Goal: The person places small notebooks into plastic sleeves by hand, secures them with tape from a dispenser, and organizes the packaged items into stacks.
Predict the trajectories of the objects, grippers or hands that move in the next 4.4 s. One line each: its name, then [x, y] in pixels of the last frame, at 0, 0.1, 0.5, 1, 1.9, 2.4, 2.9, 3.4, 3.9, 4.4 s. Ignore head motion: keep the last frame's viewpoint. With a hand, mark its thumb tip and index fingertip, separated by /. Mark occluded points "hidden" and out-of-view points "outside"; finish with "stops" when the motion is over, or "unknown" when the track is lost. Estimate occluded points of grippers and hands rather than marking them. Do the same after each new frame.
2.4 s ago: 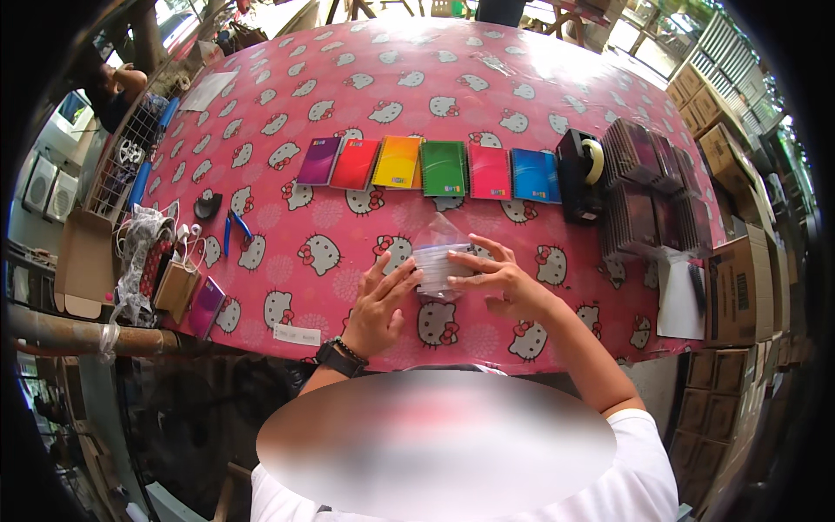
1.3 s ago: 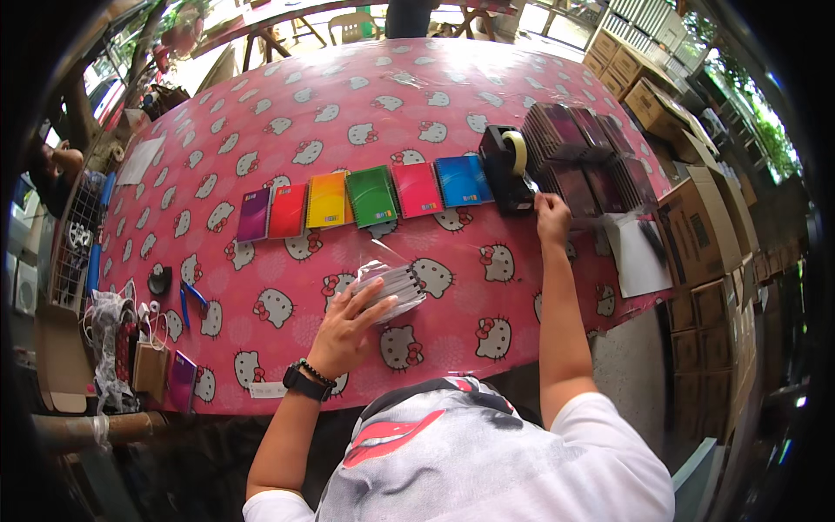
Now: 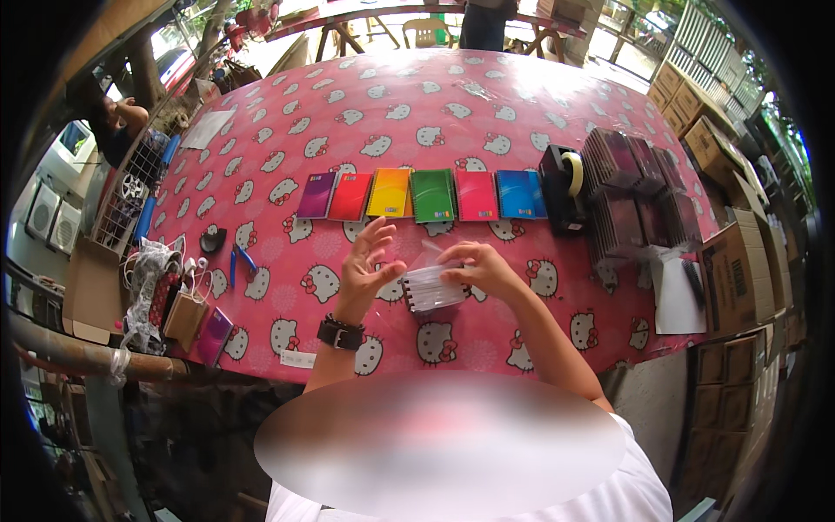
plastic-wrapped notebook bundle: [433, 287] [433, 289] [435, 289] [435, 286] [425, 298] [430, 296] [434, 294] [435, 289] [494, 268] [662, 215]
left hand: [406, 255]/[398, 231] [416, 272]/[409, 247] [423, 293]/[424, 262] [430, 301]/[430, 293] [445, 333]/[436, 289] unknown
right hand: [440, 275]/[439, 257] [433, 264]/[429, 245] [452, 295]/[432, 270] [444, 304]/[440, 290] [533, 220]/[534, 212] [583, 212]/[584, 217] [435, 279]/[445, 269] [437, 272]/[443, 278] [481, 316]/[538, 262] [657, 236]/[665, 217]

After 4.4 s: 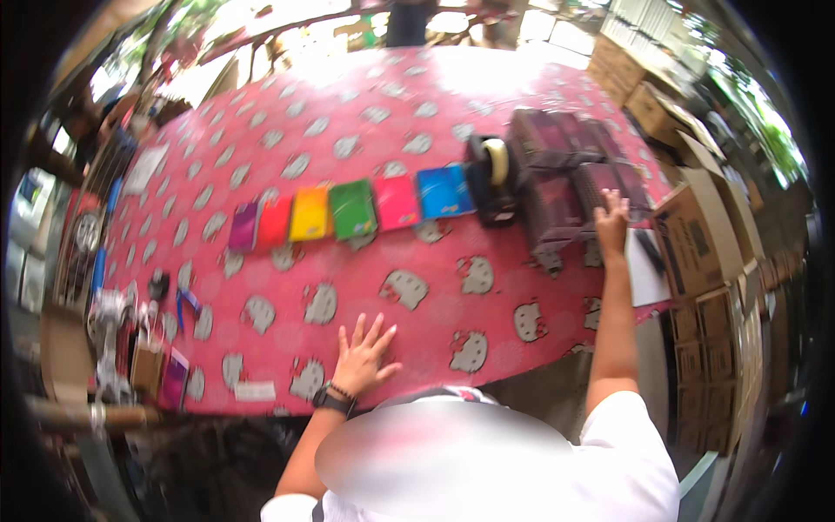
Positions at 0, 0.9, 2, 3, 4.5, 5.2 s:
purple spiral notebooks: [243, 226] [243, 226] [377, 313] [364, 333] [344, 311] hidden
red spiral notebooks: [274, 221] [274, 221] [269, 224] [372, 314] hidden hidden
yellow spiral notebooks: [309, 213] [309, 213] [309, 213] [312, 217] [371, 309] [377, 338]
green spiral notebooks: [352, 209] [352, 209] [352, 209] [352, 209] [355, 225] [359, 295]
clear plastic wrapping sheet: hidden [383, 350] [366, 322] stops
left hand: [398, 364]/[391, 325] [358, 364]/[351, 345] [359, 312]/[362, 304] [362, 313]/[359, 307] [362, 311]/[355, 304] [349, 302]/[351, 298]
right hand: [598, 209]/[603, 188] [289, 270]/[283, 257] [275, 236]/[274, 231] [311, 213]/[321, 187] [355, 214]/[369, 178] [409, 324]/[393, 315]

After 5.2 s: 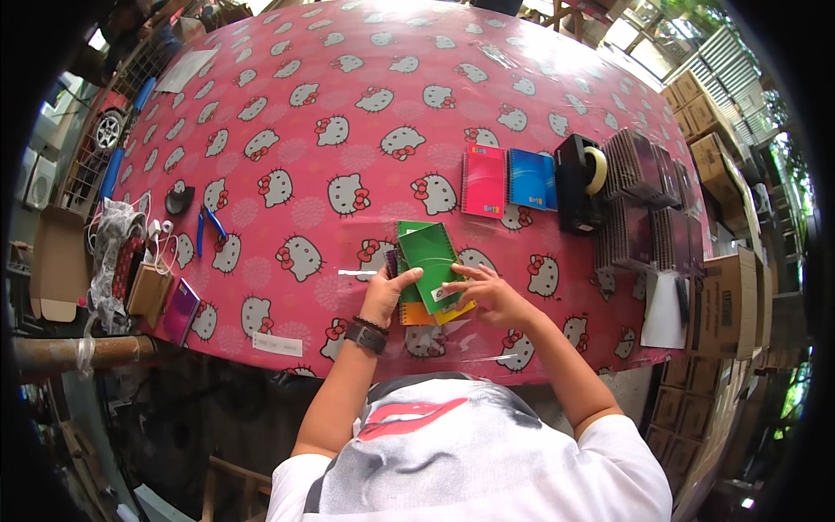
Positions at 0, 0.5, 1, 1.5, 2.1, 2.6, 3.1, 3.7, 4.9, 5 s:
green spiral notebooks: [429, 262] [427, 268] [435, 270] [401, 235] [397, 236] [399, 236] hidden hidden hidden hidden
pink spiral notebooks: [484, 180] [484, 180] [484, 172] [434, 261] [431, 265] [431, 295] [430, 236] hidden hidden hidden
blue spiral notebooks: [532, 179] [532, 179] [532, 179] [532, 179] [517, 187] [442, 238] [434, 282] hidden hidden hidden
left hand: [416, 267]/[412, 260] [419, 275]/[409, 264] [426, 279]/[416, 267] [410, 271]/[409, 263] [414, 273]/[410, 264] [402, 258]/[413, 257] [416, 289]/[399, 249] [440, 337]/[429, 266] [444, 332]/[426, 286] [447, 334]/[429, 286]
right hand: [471, 306]/[460, 294] [453, 247]/[463, 226] [486, 164]/[494, 142] [477, 264]/[469, 249] [508, 180]/[548, 162] [470, 256]/[459, 245] [477, 306]/[487, 263] [461, 332]/[472, 271] [456, 344]/[470, 261] [425, 356]/[454, 255]

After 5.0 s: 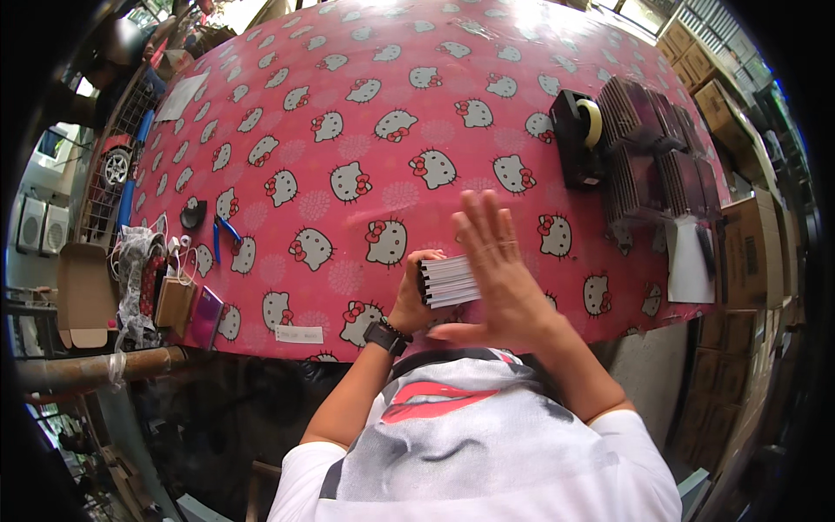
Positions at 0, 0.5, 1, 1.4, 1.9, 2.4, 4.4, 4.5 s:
stack of assorted notebooks with blue cover: [449, 281] [454, 268] [443, 265] [440, 262] [436, 256] [445, 261] [437, 265] [439, 265]
clear plastic wrapping sheet: [441, 277] [441, 277] [447, 273] [450, 274] [446, 263] [441, 260] stops
left hand: [460, 305]/[434, 258] [459, 295]/[434, 250] [442, 253]/[416, 251] [422, 257]/[403, 240] [453, 270]/[397, 243] [451, 273]/[401, 247] [416, 206]/[405, 191] [412, 198]/[401, 183]
right hand: [432, 325]/[441, 217] [475, 301]/[477, 237] [516, 248]/[523, 237] [510, 272]/[513, 261] [458, 289]/[462, 272] [454, 206]/[445, 179] [424, 253]/[433, 253] [424, 253]/[434, 252]

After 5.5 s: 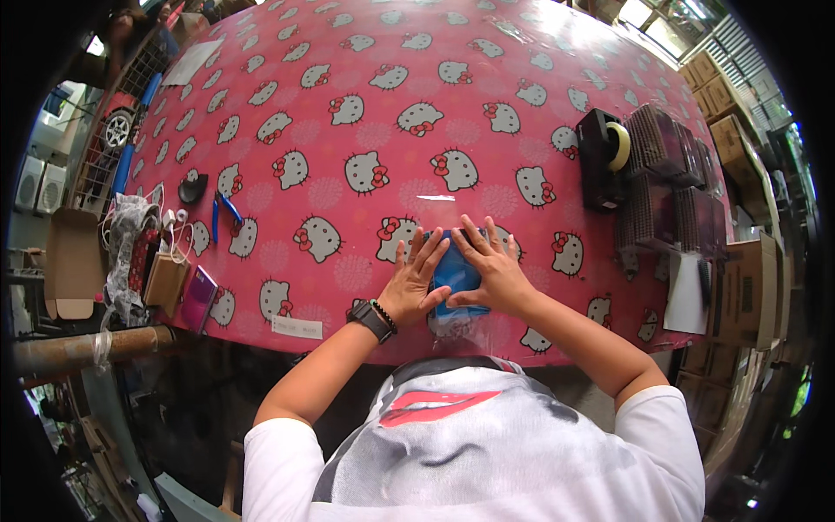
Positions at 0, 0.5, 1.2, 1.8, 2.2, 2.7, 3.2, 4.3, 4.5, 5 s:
clear plastic wrapping sheet: [453, 273] [452, 269] [454, 269] [456, 269] [454, 268] [457, 261] [456, 274] [457, 257] stops
right hand: [455, 307]/[457, 233] [459, 293]/[467, 220] [619, 200]/[614, 204] [449, 271]/[473, 254] [492, 293]/[488, 258] [468, 291]/[479, 229] [500, 311]/[482, 282] [571, 200]/[566, 191] [624, 187]/[628, 184] [610, 211]/[606, 217]

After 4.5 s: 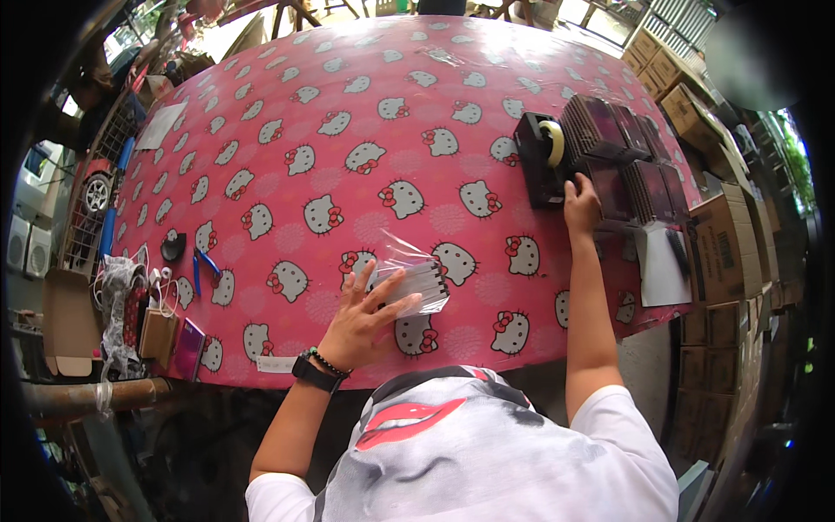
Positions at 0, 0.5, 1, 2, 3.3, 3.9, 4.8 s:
stack of assorted notebooks with blue cover: [412, 286] [412, 286] [411, 287] [407, 288] [401, 293] [406, 292] [441, 281]
clear plastic wrapping sheet: [411, 277] [411, 278] [411, 287] [407, 284] [401, 290] [406, 292] [444, 279]
left hand: [387, 331]/[420, 300] [389, 335]/[417, 300] [392, 346]/[423, 307] [415, 315]/[405, 276] [424, 333]/[417, 291] [425, 334]/[425, 289] [425, 321]/[378, 248]
right hand: [569, 180]/[573, 176] [561, 206]/[558, 213] [393, 278]/[417, 268] [424, 299]/[415, 271] [562, 170]/[562, 176] [393, 294]/[401, 270] [468, 316]/[458, 278]

